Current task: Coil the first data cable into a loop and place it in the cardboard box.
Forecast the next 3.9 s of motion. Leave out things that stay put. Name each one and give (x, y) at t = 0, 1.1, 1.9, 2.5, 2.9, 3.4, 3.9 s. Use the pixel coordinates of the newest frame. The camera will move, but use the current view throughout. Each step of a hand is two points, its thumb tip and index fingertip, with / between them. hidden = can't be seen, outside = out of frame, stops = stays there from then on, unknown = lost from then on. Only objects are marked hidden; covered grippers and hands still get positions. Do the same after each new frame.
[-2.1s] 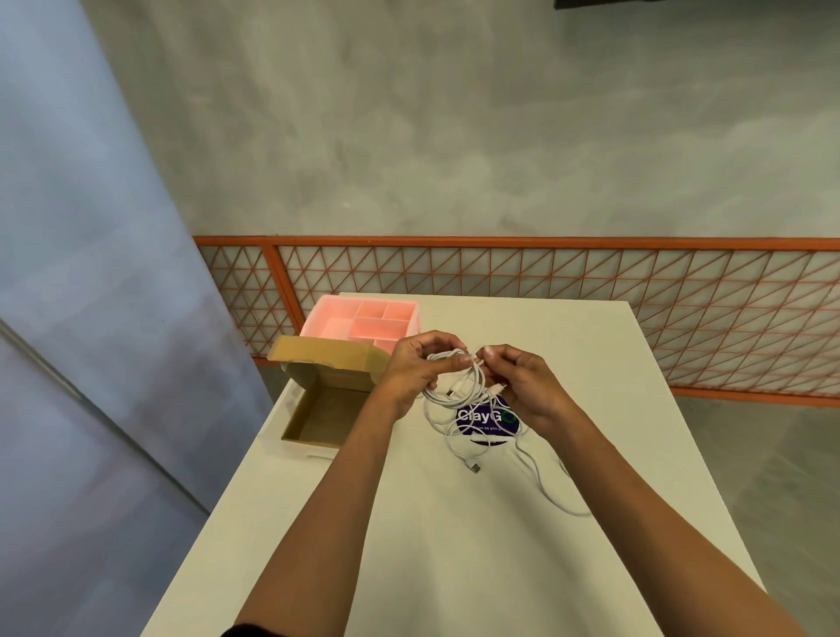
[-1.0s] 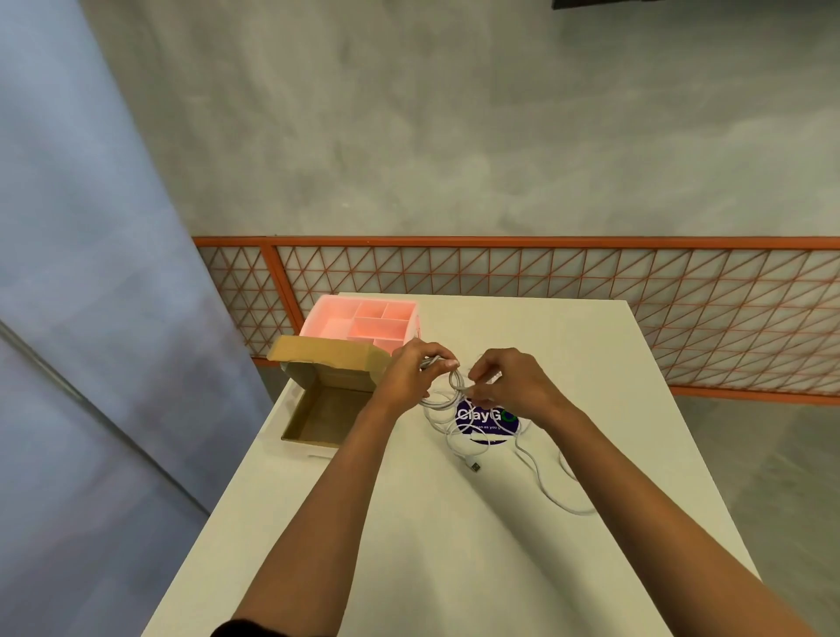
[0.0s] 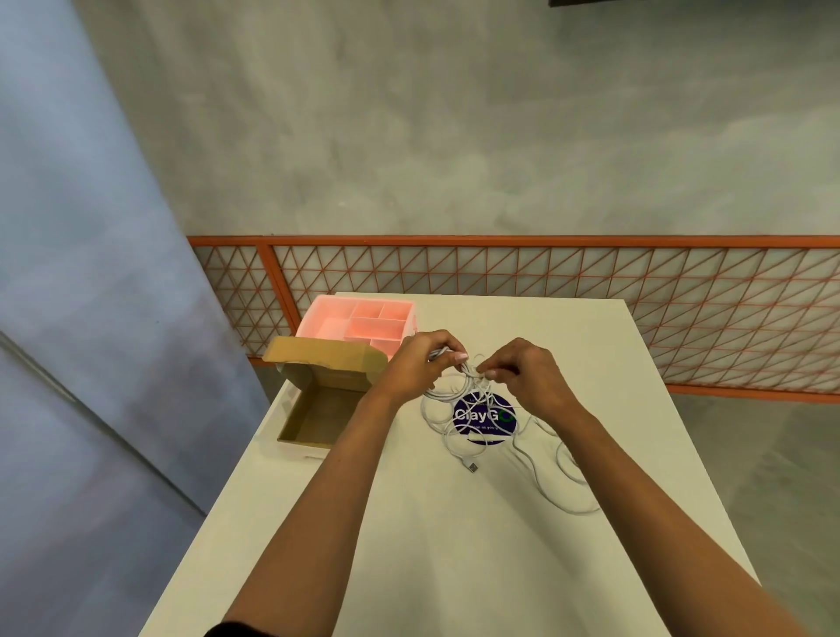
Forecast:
white data cable: (457, 377) (468, 354) (466, 356) (459, 367) (453, 370) (454, 370) (439, 385)
left hand: (464, 352)/(463, 355) (467, 350)/(448, 348) (458, 348)/(459, 356) (445, 352)/(451, 369) (428, 353)/(440, 370) (438, 357)/(445, 372) (426, 367)/(433, 386)
right hand: (492, 372)/(480, 367) (484, 368)/(487, 365) (477, 367)/(481, 367) (471, 381)/(472, 373) (457, 378)/(450, 375) (475, 363)/(465, 362) (457, 379)/(453, 377)

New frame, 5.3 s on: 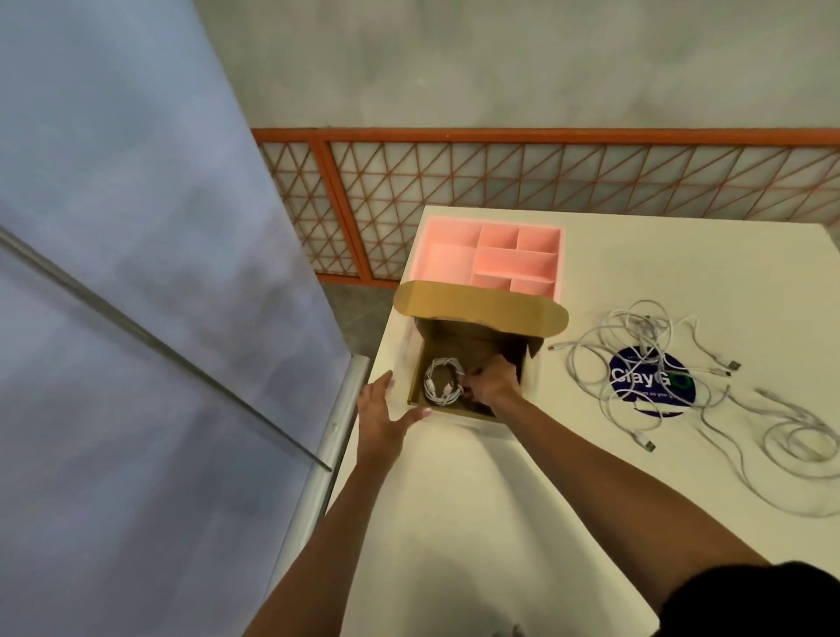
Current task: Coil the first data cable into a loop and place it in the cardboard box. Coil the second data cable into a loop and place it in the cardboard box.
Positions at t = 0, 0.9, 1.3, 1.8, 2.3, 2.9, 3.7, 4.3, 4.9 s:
white data cable: (633, 384) (633, 384) (633, 384) (642, 395) (680, 385) (704, 356) (778, 227) (734, 269) (749, 317)
left hand: (431, 404)/(392, 371) (551, 427)/(553, 411) (622, 427)/(621, 420) (617, 435)/(621, 429) (653, 413)/(657, 412) (662, 301)/(706, 329) (648, 320)/(679, 345) (650, 307)/(683, 321) (617, 304)/(646, 326)
right hand: (456, 379)/(464, 382) (599, 415)/(596, 419) (676, 431)/(669, 422) (663, 426)/(664, 412) (702, 364)/(697, 363) (704, 387)/(727, 404) outside/(789, 201) (784, 262)/(748, 301) (807, 447)/(839, 429)

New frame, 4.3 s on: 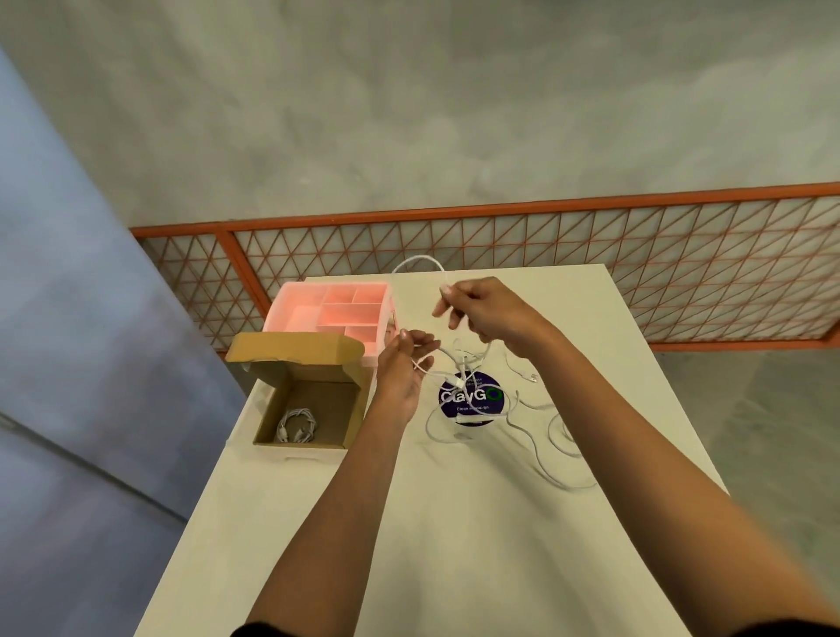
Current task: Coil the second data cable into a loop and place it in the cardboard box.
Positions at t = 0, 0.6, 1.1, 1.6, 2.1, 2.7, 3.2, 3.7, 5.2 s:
white data cable: (444, 296) (473, 329) (474, 297) (484, 261) (488, 321) (473, 346) (441, 395) (441, 377) (432, 392)
left hand: (408, 330)/(426, 337) (392, 332)/(410, 345) (410, 352)/(429, 367) (423, 367)/(434, 384) (420, 346)/(433, 364) (427, 326)/(445, 341) (412, 331)/(438, 328) (431, 360)/(457, 372) (416, 342)/(430, 326)
right hand: (443, 286)/(434, 314) (514, 418)/(536, 401) (479, 273)/(475, 299) (498, 212)/(484, 226) (495, 310)/(490, 328) (463, 315)/(464, 330) (446, 373)/(443, 398) (437, 338)/(456, 364) (451, 390)/(452, 417)

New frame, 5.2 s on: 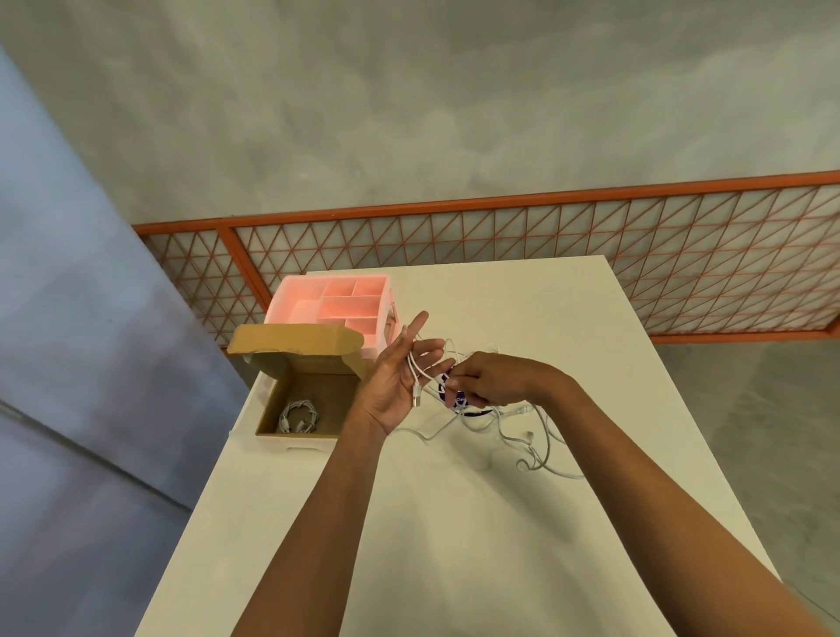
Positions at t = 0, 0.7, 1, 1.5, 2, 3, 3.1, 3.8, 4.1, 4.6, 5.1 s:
white data cable: (429, 380) (445, 368) (447, 375) (442, 375) (449, 371) (443, 365) (442, 365) (437, 376) (449, 381) (450, 381) (453, 371)
left hand: (413, 331)/(428, 316) (447, 351)/(476, 355) (444, 349)/(462, 367) (425, 344)/(424, 369) (430, 345)/(434, 365) (425, 339)/(456, 323) (420, 334)/(442, 315) (436, 343)/(436, 322) (450, 362)/(472, 368) (444, 353)/(441, 378) (434, 351)/(443, 373)
right hand: (448, 378)/(450, 404) (455, 325)/(466, 351) (457, 318)/(464, 346) (439, 345)/(437, 376) (449, 325)/(469, 350) (468, 331)/(467, 348) (465, 349)/(461, 368) (442, 369)/(467, 402) (451, 337)/(477, 371) (455, 325)/(454, 360) (468, 338)/(488, 361)

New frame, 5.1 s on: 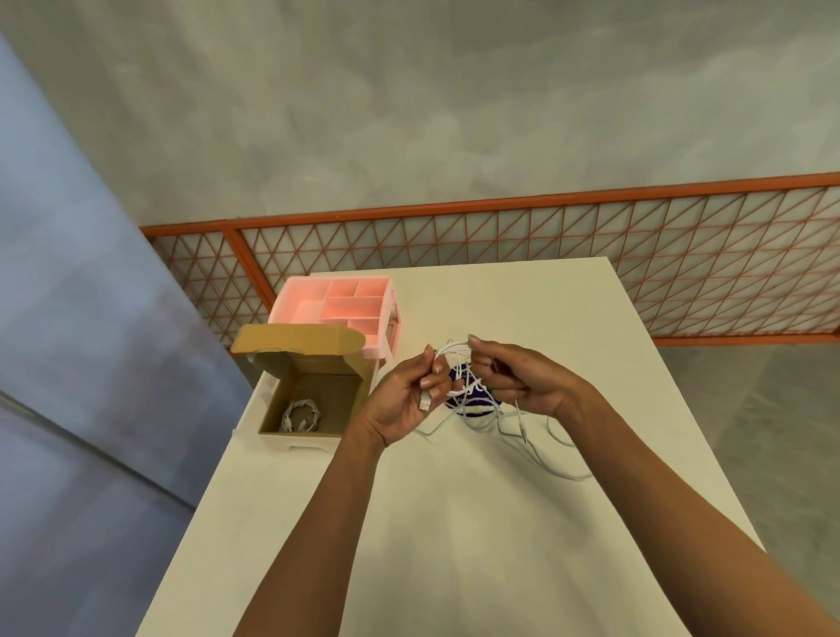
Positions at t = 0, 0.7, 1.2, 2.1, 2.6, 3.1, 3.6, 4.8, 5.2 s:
left hand: (434, 351)/(442, 373) (423, 338)/(432, 362) (430, 344)/(432, 374) (432, 348)/(445, 370) (438, 355)/(448, 373) (441, 364)/(448, 386) (443, 357)/(454, 376) (445, 350)/(450, 369) (436, 345)/(441, 365)
right hand: (467, 338)/(487, 361) (478, 357)/(457, 353) (486, 352)/(486, 352) (453, 376)/(453, 376) (453, 342)/(449, 350) (478, 324)/(471, 331) (478, 322)/(471, 328) (466, 350)/(459, 358) (461, 363)/(468, 355)

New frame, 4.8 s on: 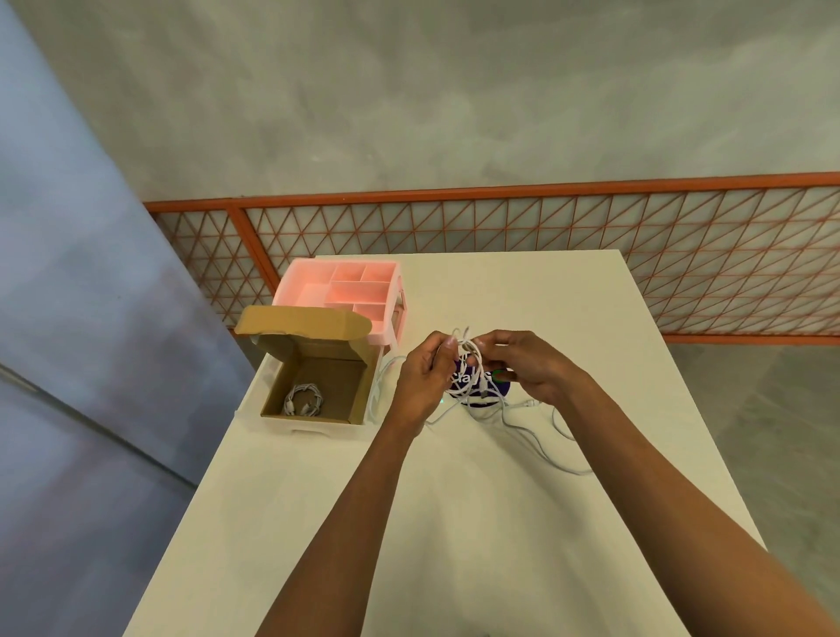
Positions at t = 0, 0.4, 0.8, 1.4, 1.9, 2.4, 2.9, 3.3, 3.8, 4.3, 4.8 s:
white data cable: (466, 365) (459, 365) (461, 369) (461, 367) (462, 369) (462, 374) (453, 371) (449, 370) (444, 371) (451, 368) (454, 368)
left hand: (453, 340)/(458, 359) (444, 334)/(449, 355) (449, 342)/(456, 357) (442, 357)/(454, 371) (464, 348)/(468, 353) (466, 360)/(474, 362) (461, 349)/(465, 352) (456, 348)/(460, 352) (449, 347)/(450, 353) (448, 343)/(447, 353) (466, 348)/(468, 342)
right hand: (475, 341)/(468, 349) (469, 354)/(476, 346) (465, 339)/(464, 343) (490, 326)/(485, 331) (493, 327)/(488, 335) (497, 347)/(496, 350) (474, 360)/(473, 355) (453, 375)/(447, 367) (464, 370)/(457, 374) (484, 346)/(474, 353) (491, 338)/(477, 342)

